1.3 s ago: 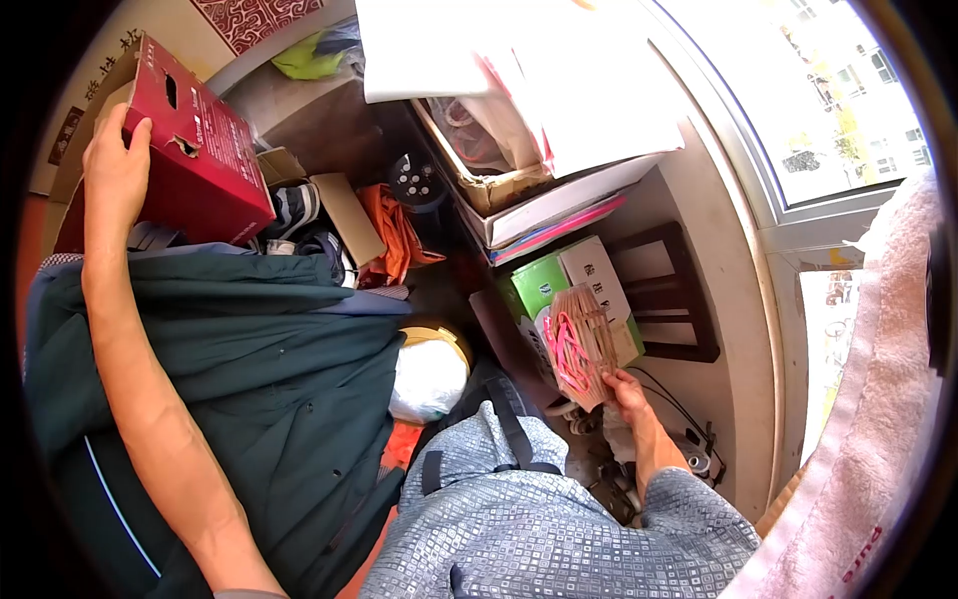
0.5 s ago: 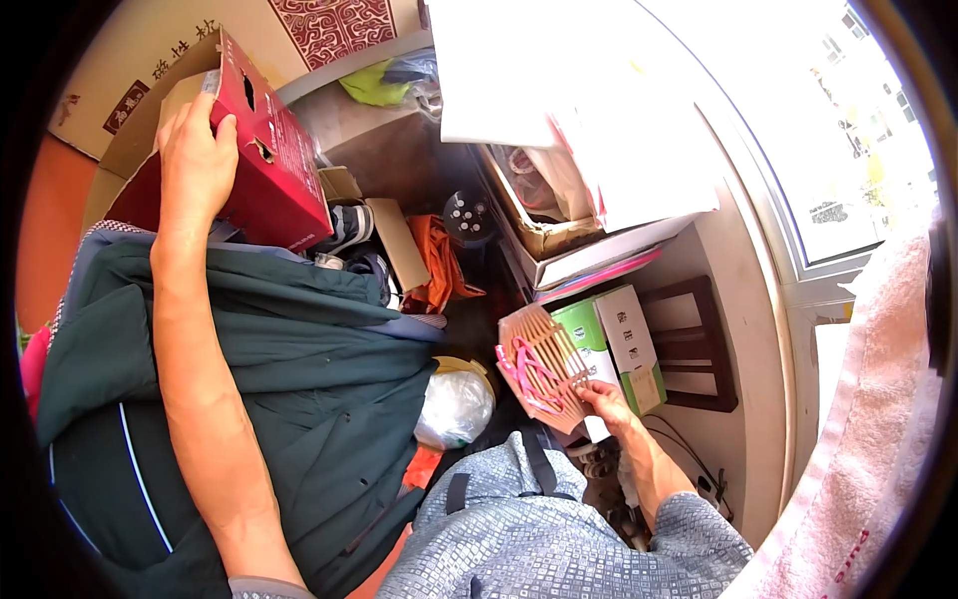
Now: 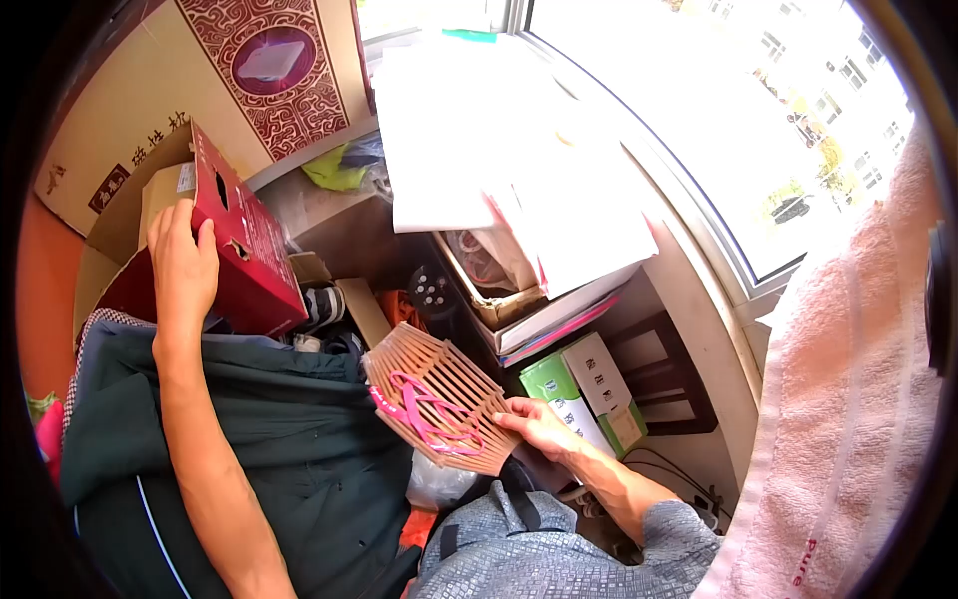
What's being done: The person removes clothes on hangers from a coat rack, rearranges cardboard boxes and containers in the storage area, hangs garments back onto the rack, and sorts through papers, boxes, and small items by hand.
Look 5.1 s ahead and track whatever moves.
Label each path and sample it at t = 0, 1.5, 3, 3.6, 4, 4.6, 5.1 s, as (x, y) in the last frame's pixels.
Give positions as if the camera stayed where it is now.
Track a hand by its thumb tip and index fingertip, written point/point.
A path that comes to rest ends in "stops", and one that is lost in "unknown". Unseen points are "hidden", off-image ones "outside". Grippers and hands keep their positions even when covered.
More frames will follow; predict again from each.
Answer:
slatted wooden basket with pink ribbon: (439, 400) hidden (477, 54) stops
green and white kiwi carton: (584, 397) (577, 405) (553, 437) (575, 446) (583, 458) (577, 456) (576, 455)
open dark red cardboard box: (217, 247) (251, 243) (140, 260) (60, 338) (256, 255) (258, 256) (249, 265)
left hand: (203, 221)/(193, 208) (194, 214)/(183, 199) (206, 227)/(190, 205) (190, 258)/(161, 232) (194, 247)/(172, 219) (199, 241)/(171, 216) (209, 244)/(176, 217)
right hand: (496, 415)/(492, 415) (591, 370)/(604, 363) (537, 379)/(547, 370) (569, 438)/(565, 413) (562, 420)/(570, 374) (567, 430)/(561, 393) (569, 431)/(547, 413)

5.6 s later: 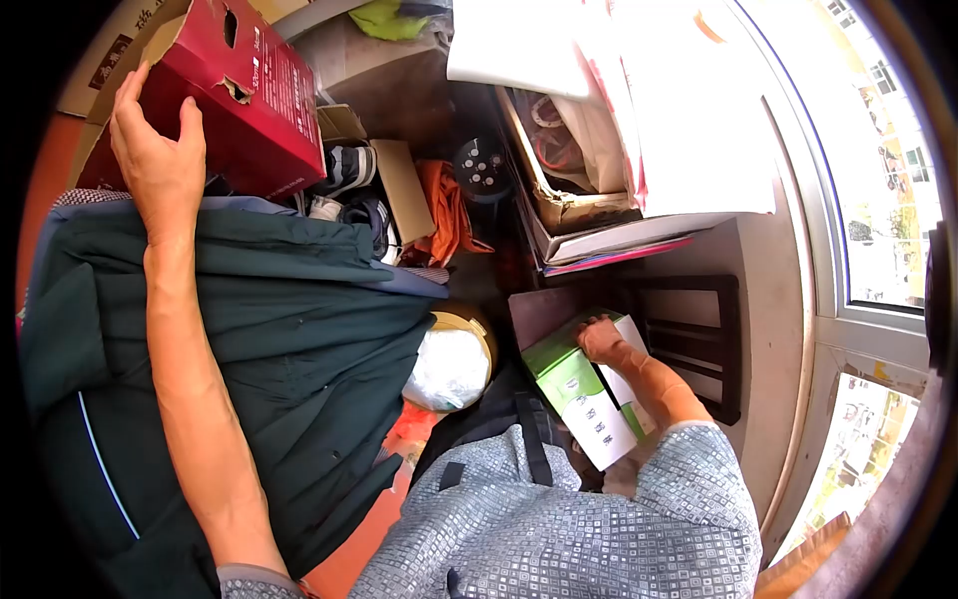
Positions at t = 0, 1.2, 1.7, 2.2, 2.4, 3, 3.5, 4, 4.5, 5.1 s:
green and white kiwi carton: (591, 389) (686, 417) (583, 118) outside (184, 40) outside outside (249, 5) outside outside
open dark red cardboard box: (225, 108) (77, 159) (87, 171) (52, 195) (44, 214) stops
left hand: (186, 88)/(147, 60) (171, 125)/(127, 119) (166, 145)/(135, 129) (140, 172)/(152, 146) (146, 181)/(151, 156) (179, 226)/(167, 200) (73, 461)/(95, 453) (45, 283)/(54, 272) (57, 286)/(56, 278) (89, 269)/(73, 290)
right hand: (588, 346)/(583, 339) (808, 444)/(829, 411) unknown

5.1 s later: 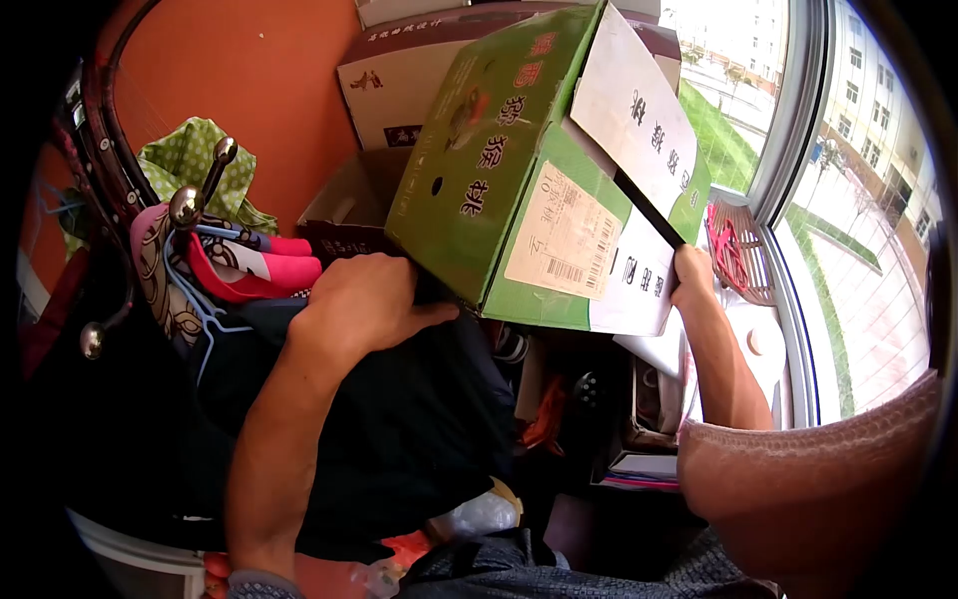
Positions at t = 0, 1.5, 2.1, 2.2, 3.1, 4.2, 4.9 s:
green and white kiwi carton: (551, 180) (421, 132) (316, 121) (313, 124) (287, 129) (250, 138) (201, 145)
left hand: (443, 317)/(393, 299) (459, 319)/(448, 239) (456, 320)/(457, 239) (459, 321)/(460, 241) (498, 315)/(470, 240) (481, 310)/(474, 247) (526, 325)/(514, 300)
right hand: (671, 241)/(662, 241) (577, 69)/(576, 66) outside outside (271, 28)/(264, 27) (220, 50)/(208, 59) (139, 130)/(162, 44)

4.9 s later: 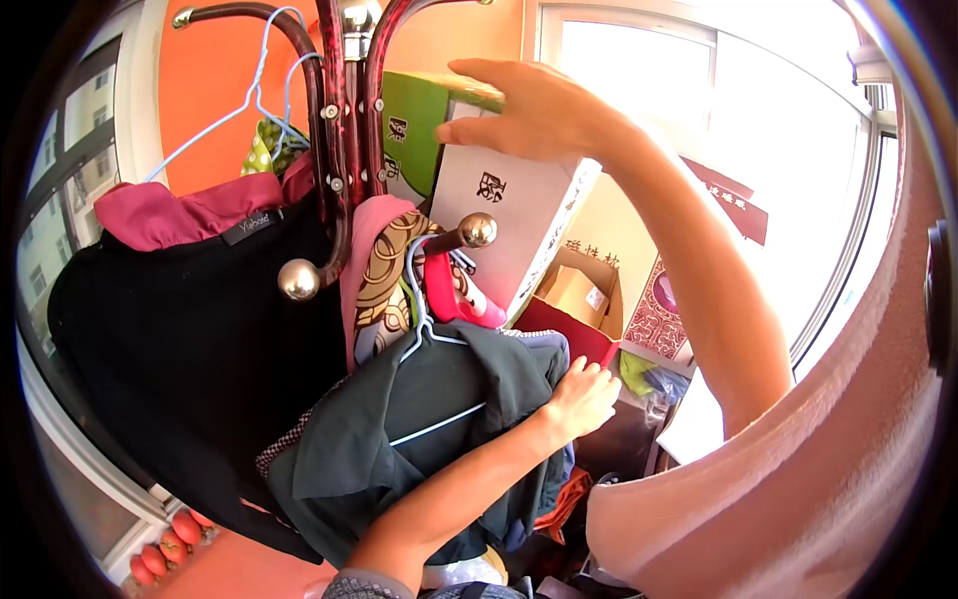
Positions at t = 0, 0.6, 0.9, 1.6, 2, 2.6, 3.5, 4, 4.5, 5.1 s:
green and white kiwi carton: (486, 187) (486, 202) (486, 194) (506, 193) (496, 204) (510, 207) (520, 188) (530, 204) (527, 211) (533, 243)
open dark red cardboard box: (573, 317) (571, 323) (574, 311) (576, 310) (567, 321) (568, 323) (589, 333) stops
left hand: (609, 411)/(605, 390) (613, 375)/(575, 333) (619, 342)/(557, 313) (606, 338)/(546, 311) (606, 344)/(556, 317) (614, 354)/(567, 325) (539, 286)/(529, 235) (460, 153)/(457, 147) (498, 153)/(495, 144) (539, 114)/(511, 102)
right hand: (447, 136)/(465, 69) (511, 221)/(563, 115) (510, 203)/(551, 112) (560, 202)/(588, 130) (541, 253)/(564, 155) (569, 280)/(598, 187) (567, 213)/(587, 148) (567, 200)/(587, 144) (565, 189)/(586, 141) (566, 232)/(586, 169)

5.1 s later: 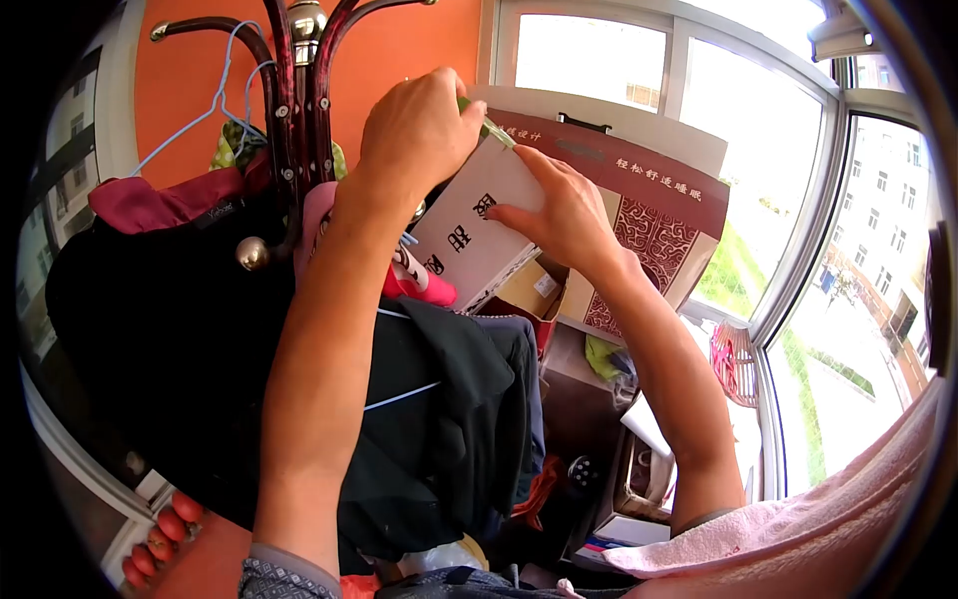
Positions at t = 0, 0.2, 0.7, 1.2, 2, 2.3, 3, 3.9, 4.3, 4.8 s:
green and white kiwi carton: (472, 225) (431, 176) (465, 198) (500, 254) (474, 250) (479, 248) (491, 245) (495, 236) (480, 223) (475, 221)
open dark red cardboard box: (530, 311) (535, 302) (543, 288) (548, 324) (559, 333) (563, 337) (554, 322) stops
small tan cardboard box: (530, 288) (530, 288) (530, 288) (530, 288) (530, 288) (530, 288) (530, 288) (556, 284) (560, 269) (566, 252)
left hand: (472, 104)/(448, 95) (544, 249)/(531, 199) (490, 277)/(463, 210) (507, 309)/(482, 261) (559, 293)/(556, 208) (536, 312)/(536, 258) (528, 304)/(527, 253) (529, 294)/(525, 240) stops
right hand: (502, 213)/(521, 153) (502, 227)/(517, 164) (544, 314)/(552, 293) (544, 296)/(556, 285) (557, 304)/(558, 287) (553, 306)/(559, 295) (556, 317)/(567, 303) (560, 283)/(563, 267) (521, 287)/(513, 275) (529, 269)/(525, 260)

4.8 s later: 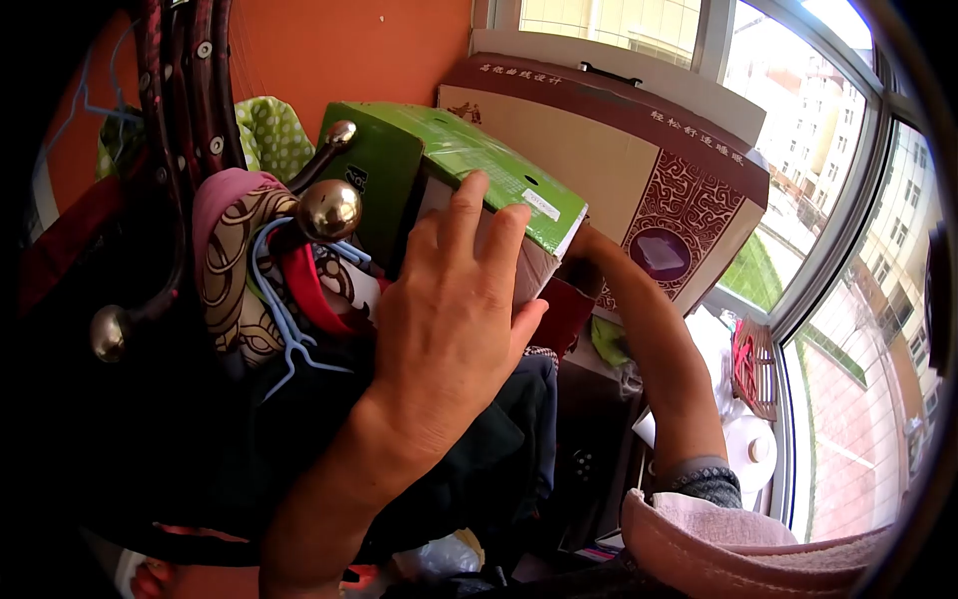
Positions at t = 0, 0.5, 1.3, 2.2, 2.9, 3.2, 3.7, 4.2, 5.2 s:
green and white kiwi carton: (446, 187) (453, 198) (457, 189) (467, 191) (487, 201) (490, 202) (482, 196) (476, 190) (463, 187)
small tan cardboard box: (582, 225) (582, 204) (600, 166) (602, 185) (624, 196) (614, 182) (594, 177) hidden hidden
left hand: (524, 303)/(519, 213) (525, 316)/(522, 230) (519, 330)/(520, 234) (515, 342)/(521, 246) (517, 337)/(527, 244) (520, 340)/(528, 247) (521, 338)/(530, 242) stops
right hand: (528, 239)/(523, 227) (560, 190)/(562, 200) (662, 145)/(649, 154) (676, 181)/(653, 173) (642, 212)/(667, 197) (582, 211)/(616, 172) (568, 225)/(590, 175) (534, 254)/(520, 204) (504, 275)/(490, 253)

